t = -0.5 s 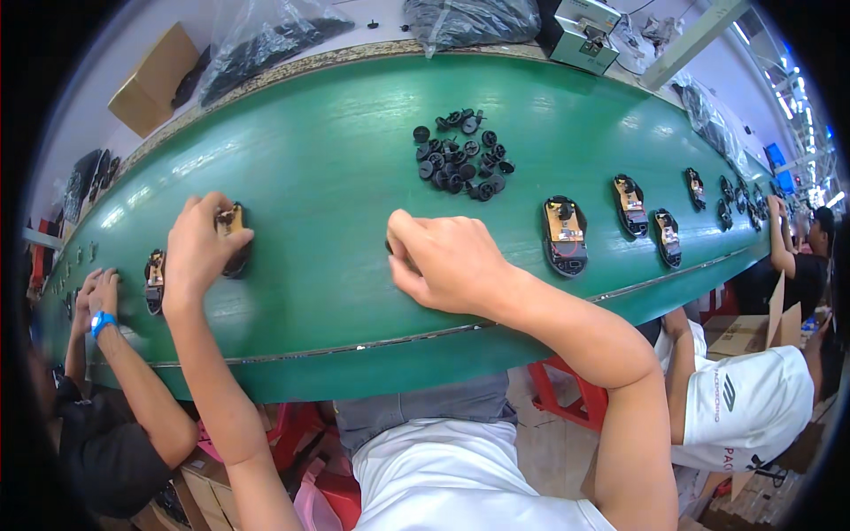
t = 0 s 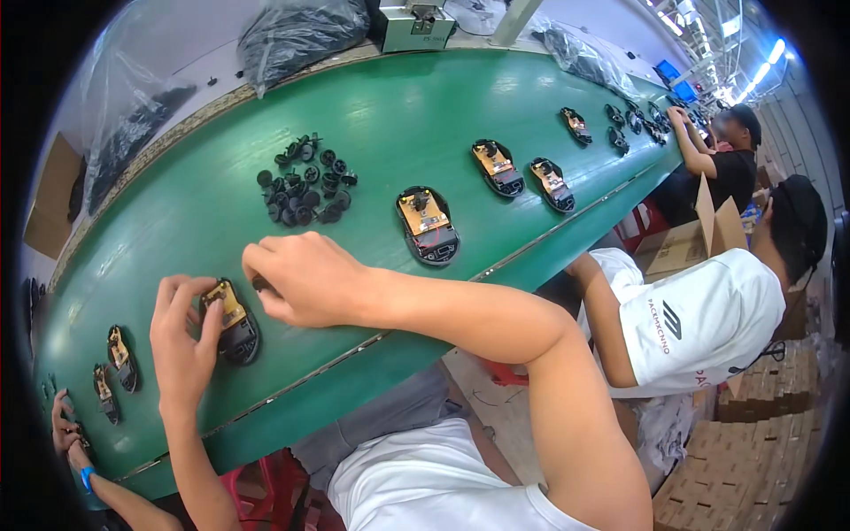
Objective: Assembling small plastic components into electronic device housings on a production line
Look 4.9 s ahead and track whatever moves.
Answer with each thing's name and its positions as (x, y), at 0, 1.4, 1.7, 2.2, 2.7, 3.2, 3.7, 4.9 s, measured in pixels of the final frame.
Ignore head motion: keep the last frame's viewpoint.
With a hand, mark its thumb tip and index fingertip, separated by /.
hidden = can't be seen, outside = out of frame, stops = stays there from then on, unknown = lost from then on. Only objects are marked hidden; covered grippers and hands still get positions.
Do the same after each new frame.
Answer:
black mouse housing with circuit board: (231, 321) (251, 347) (247, 348) (245, 347) (247, 350) (252, 341) (258, 329) (258, 329)
black mouse housing with circuit board: (122, 358) (122, 358) (122, 358) (122, 358) (122, 358) (122, 358) (122, 358) (210, 337)
black plastic scroll wheel: (260, 283) (225, 295) (224, 330) (225, 326) (233, 325) (235, 317) (241, 305) (241, 305)
left hand: (212, 307)/(207, 289) (250, 328)/(245, 305) (249, 321)/(236, 306) (250, 316)/(236, 301) (251, 318)/(235, 314) (253, 316)/(241, 307) (115, 312)/(98, 305) (198, 309)/(184, 295)
right hand: (263, 293)/(260, 272) (257, 294)/(245, 270) (262, 318)/(247, 298) (263, 303)/(247, 290) (266, 308)/(251, 290) (267, 297)/(257, 285) (356, 200)/(380, 172) (286, 234)/(265, 234)

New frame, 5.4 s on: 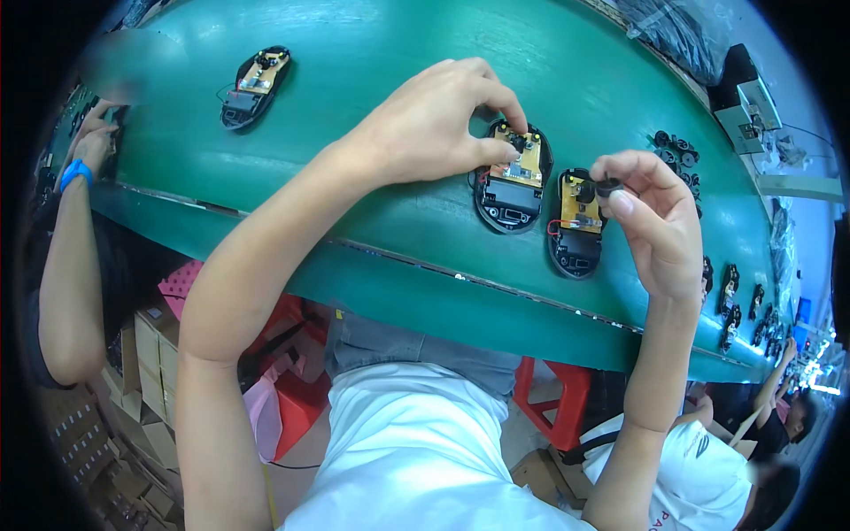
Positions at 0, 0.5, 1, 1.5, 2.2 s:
black mouse housing with circuit board: (511, 177) (513, 182) (522, 188) (523, 192) (532, 194)
black plastic scroll wheel: (608, 186) (554, 157) (552, 142) (546, 156) (554, 162)
left hand: (500, 149)/(508, 123) (507, 153)/(512, 134) (516, 154)/(523, 134) (528, 158)/(529, 135) (535, 164)/(533, 145)
right hand: (616, 198)/(605, 159) (547, 168)/(550, 141) (557, 156)/(557, 128) (548, 168)/(547, 137) (559, 176)/(565, 147)

